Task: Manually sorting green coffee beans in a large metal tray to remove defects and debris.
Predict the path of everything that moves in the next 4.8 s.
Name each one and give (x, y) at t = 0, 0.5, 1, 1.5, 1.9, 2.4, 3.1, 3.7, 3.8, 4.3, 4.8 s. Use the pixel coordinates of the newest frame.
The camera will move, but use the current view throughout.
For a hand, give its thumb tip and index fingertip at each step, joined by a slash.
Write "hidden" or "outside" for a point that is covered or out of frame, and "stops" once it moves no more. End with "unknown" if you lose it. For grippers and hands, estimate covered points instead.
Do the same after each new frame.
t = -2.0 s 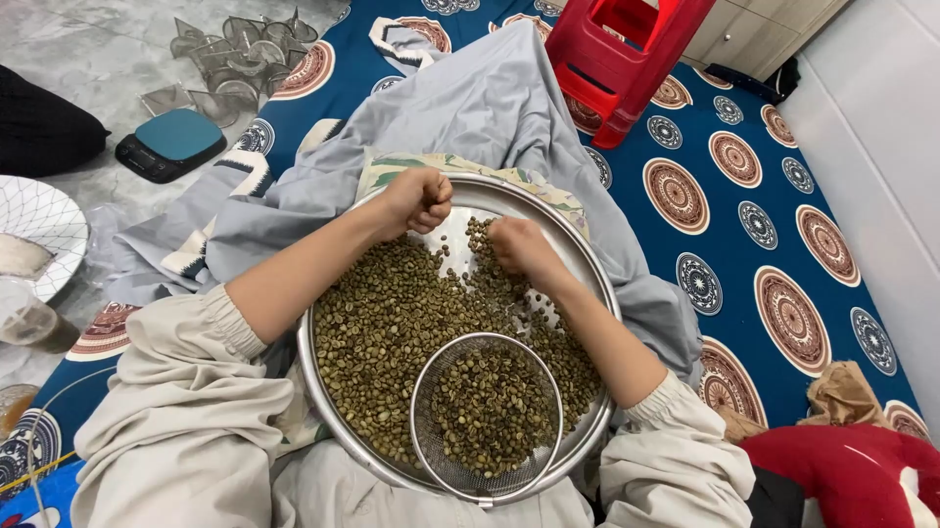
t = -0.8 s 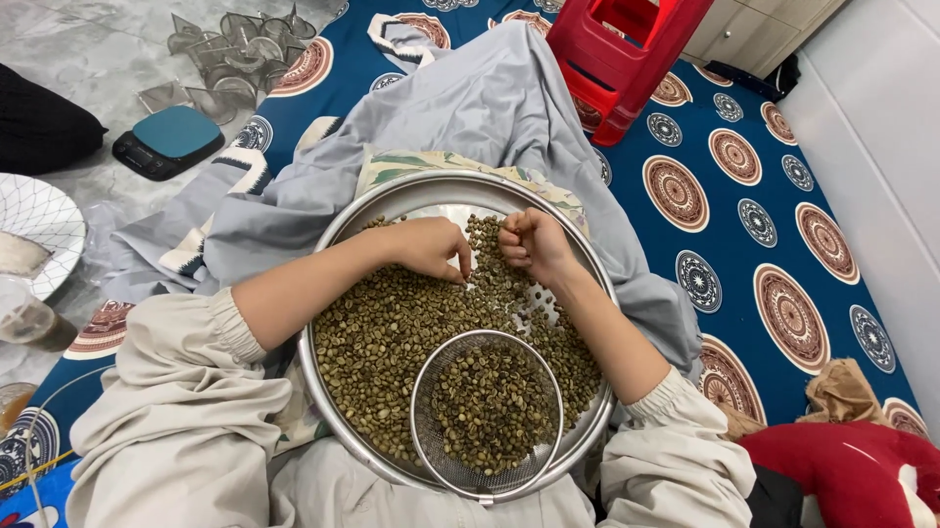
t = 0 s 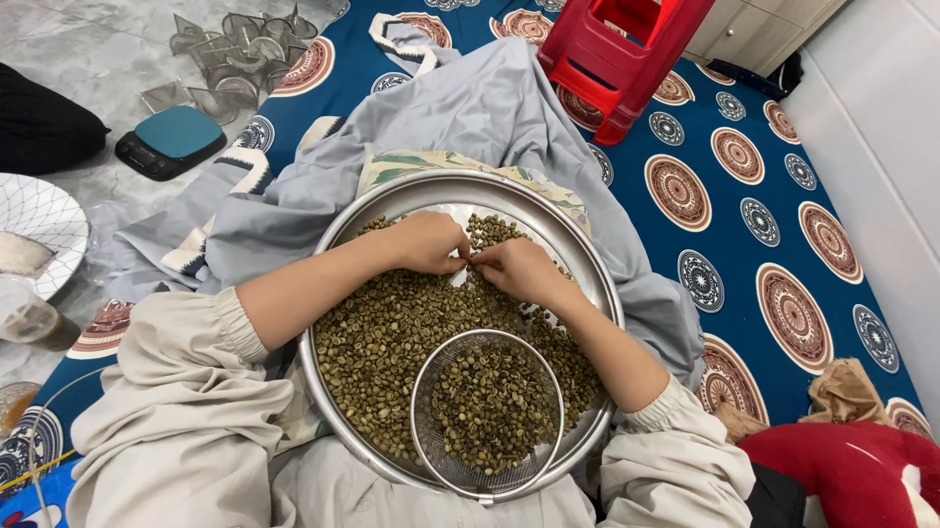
left hand: (459, 263)/(459, 262) (455, 258)/(457, 258) (461, 264)/(466, 264) (473, 254)/(467, 252) (468, 243)/(465, 253) (463, 264)/(480, 267) (466, 265)/(467, 264) (467, 256)/(466, 253) (469, 252)/(465, 249) (461, 233)/(459, 251) (459, 256)/(463, 258)
right hand: (489, 269)/(474, 260) (481, 269)/(473, 262) (481, 254)/(476, 250) (525, 220)/(515, 222) (525, 244)/(515, 245) (498, 271)/(493, 268) (491, 259)/(486, 253) (531, 217)/(519, 219) (525, 220)/(514, 226) (486, 266)/(479, 260) (525, 234)/(517, 234)

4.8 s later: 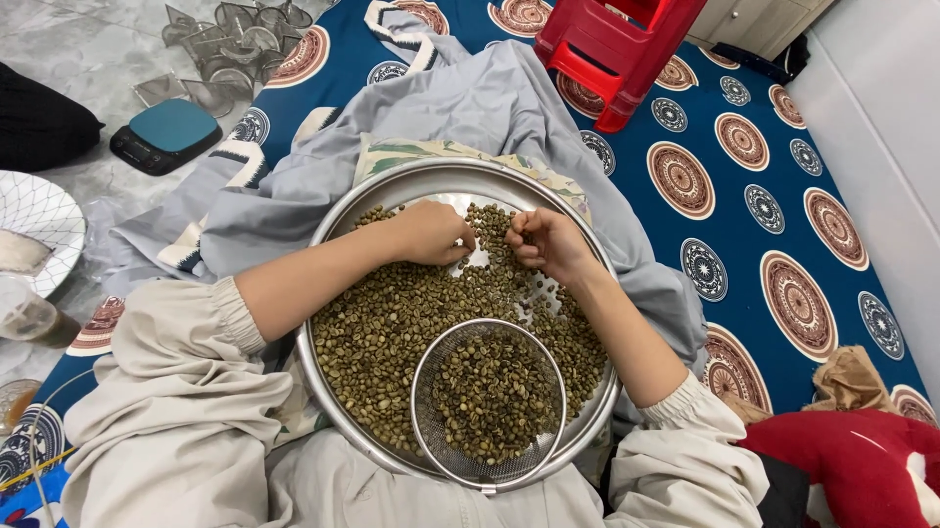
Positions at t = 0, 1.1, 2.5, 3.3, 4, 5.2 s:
left hand: (460, 247)/(465, 249) (454, 235)/(452, 233) (468, 263)/(472, 264) (476, 257)/(480, 262) (492, 277)/(514, 282) (466, 230)/(468, 229)
right hand: (527, 224)/(519, 225) (523, 231)/(516, 231) (529, 217)/(521, 218) (547, 262)/(536, 263) (543, 287)/(537, 278) (502, 235)/(496, 227)

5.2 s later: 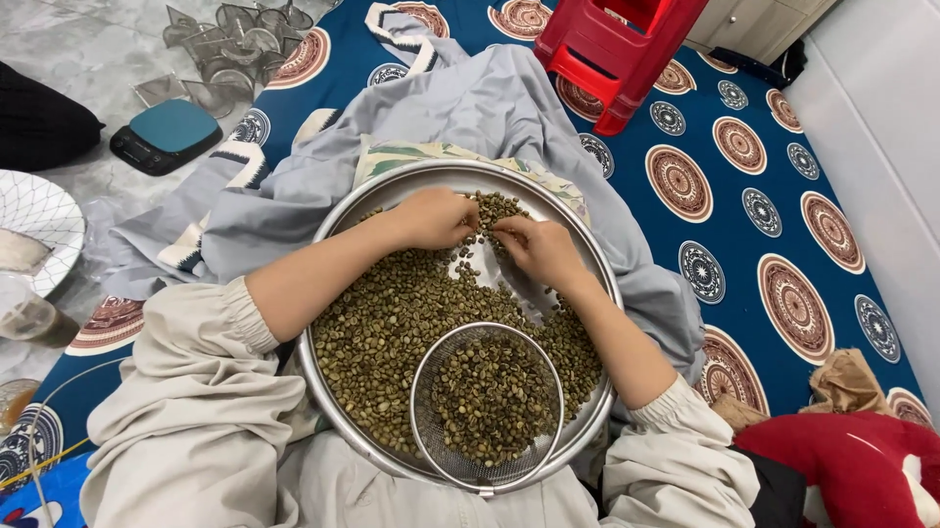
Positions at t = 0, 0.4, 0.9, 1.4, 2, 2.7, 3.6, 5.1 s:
left hand: (467, 230)/(468, 228) (462, 234)/(466, 233) (463, 237)/(468, 236) (463, 238)/(470, 239) (468, 242)/(469, 244) (479, 211)/(469, 220) (460, 204)/(456, 215) (465, 224)/(459, 219)
right hand: (502, 234)/(497, 226) (498, 243)/(497, 236) (495, 239)/(493, 230) (516, 206)/(512, 206) (492, 250)/(482, 241) (531, 199)/(530, 206) (505, 223)/(500, 224) (494, 233)/(486, 225)

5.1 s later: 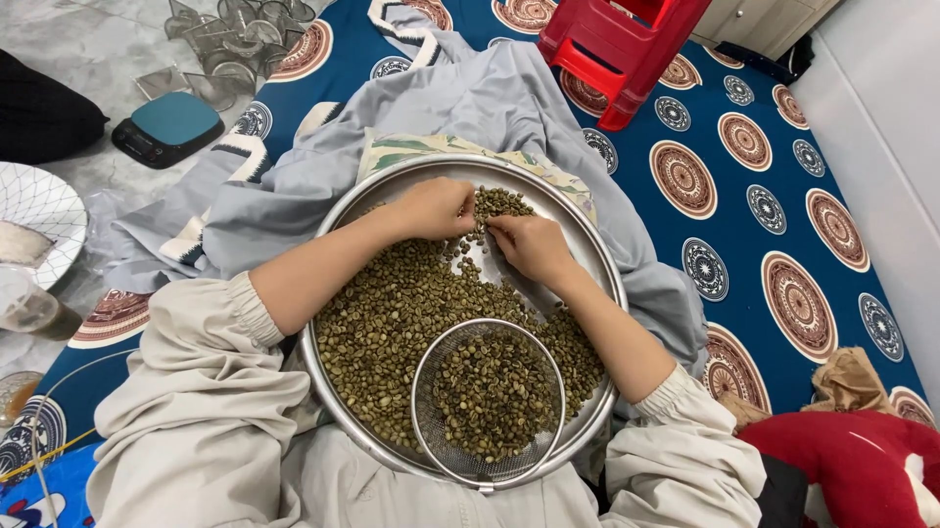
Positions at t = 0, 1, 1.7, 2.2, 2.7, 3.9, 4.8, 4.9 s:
left hand: (469, 221)/(463, 216) (468, 219)/(472, 218) (471, 223)/(471, 221) (479, 210)/(474, 207) (468, 208)/(466, 214) (469, 227)/(471, 224) (469, 231)/(474, 228) (469, 233)/(475, 233)
right hand: (498, 230)/(490, 222) (490, 237)/(490, 230) (492, 231)/(494, 223) (549, 190)/(544, 194) (495, 231)/(486, 221) (500, 216)/(498, 217) (499, 224)/(489, 222) (511, 206)/(499, 209)

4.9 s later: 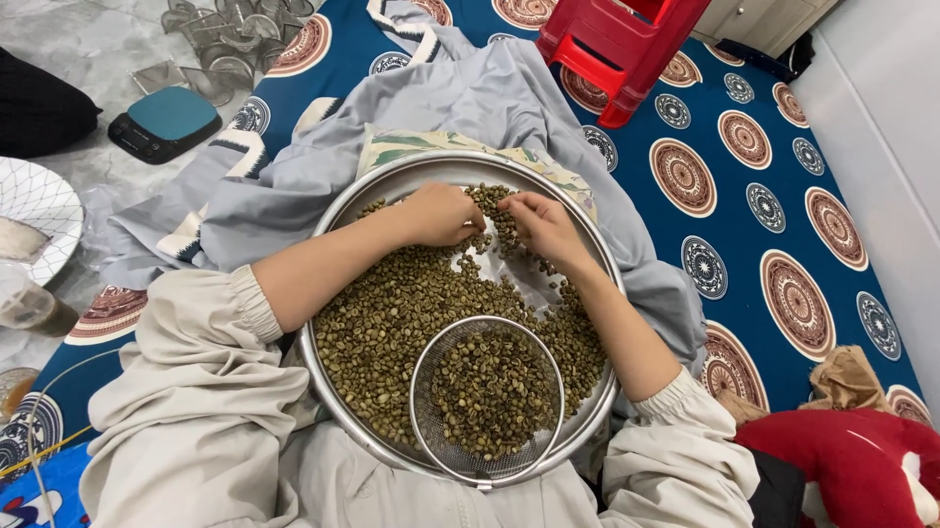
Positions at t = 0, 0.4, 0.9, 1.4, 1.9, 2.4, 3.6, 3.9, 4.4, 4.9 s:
small bunch of green coffee beans: (491, 207) (499, 209) (491, 205) (500, 214) (497, 215) (508, 220) stops
left hand: (471, 230)/(477, 230) (480, 208)/(483, 209) (451, 171)/(458, 173) (468, 233)/(477, 238) (491, 251)/(495, 249) (497, 237)/(490, 237) (489, 259)/(488, 254) (504, 213)/(493, 222) (471, 197)/(472, 203) (482, 231)/(484, 229)
right hand: (514, 204)/(501, 206) (506, 213)/(504, 208) (480, 227)/(474, 219) (530, 197)/(543, 206) (534, 208)/(521, 210) (516, 260)/(516, 253) (522, 248)/(515, 244) (507, 251)/(504, 241) (534, 195)/(546, 213) (534, 202)/(535, 201)

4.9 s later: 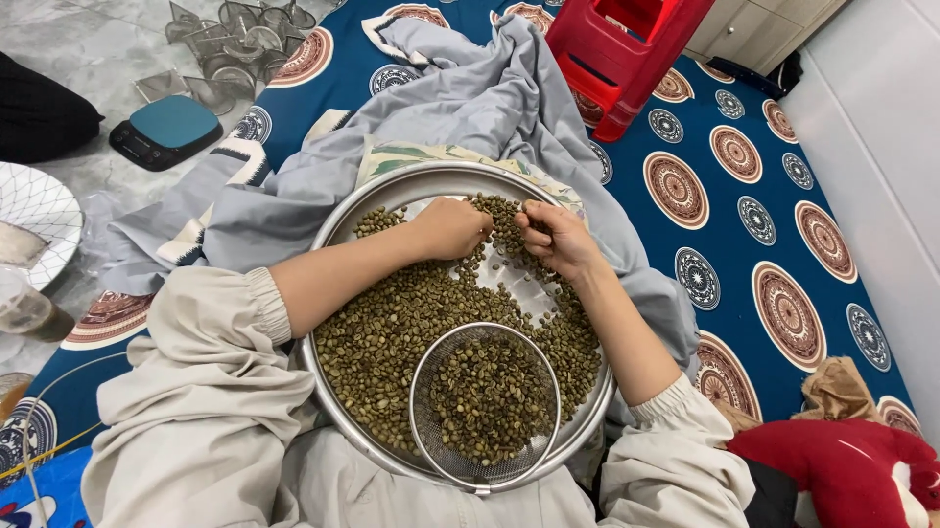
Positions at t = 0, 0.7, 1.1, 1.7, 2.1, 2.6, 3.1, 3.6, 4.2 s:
left hand: (478, 236)/(480, 234) (466, 189)/(463, 196) (489, 223)/(476, 233) (485, 204)/(481, 208) (466, 198)/(466, 206) (477, 221)/(484, 226) (477, 244)/(480, 243) (467, 249)/(469, 257) (478, 249)/(479, 247)
right hand: (530, 207)/(530, 206) (542, 198)/(546, 221) (502, 233)/(500, 229) (499, 233)/(490, 223) (502, 235)/(489, 228) (498, 239)/(486, 232) (521, 205)/(531, 219) (507, 231)/(492, 228) (505, 243)/(500, 236)

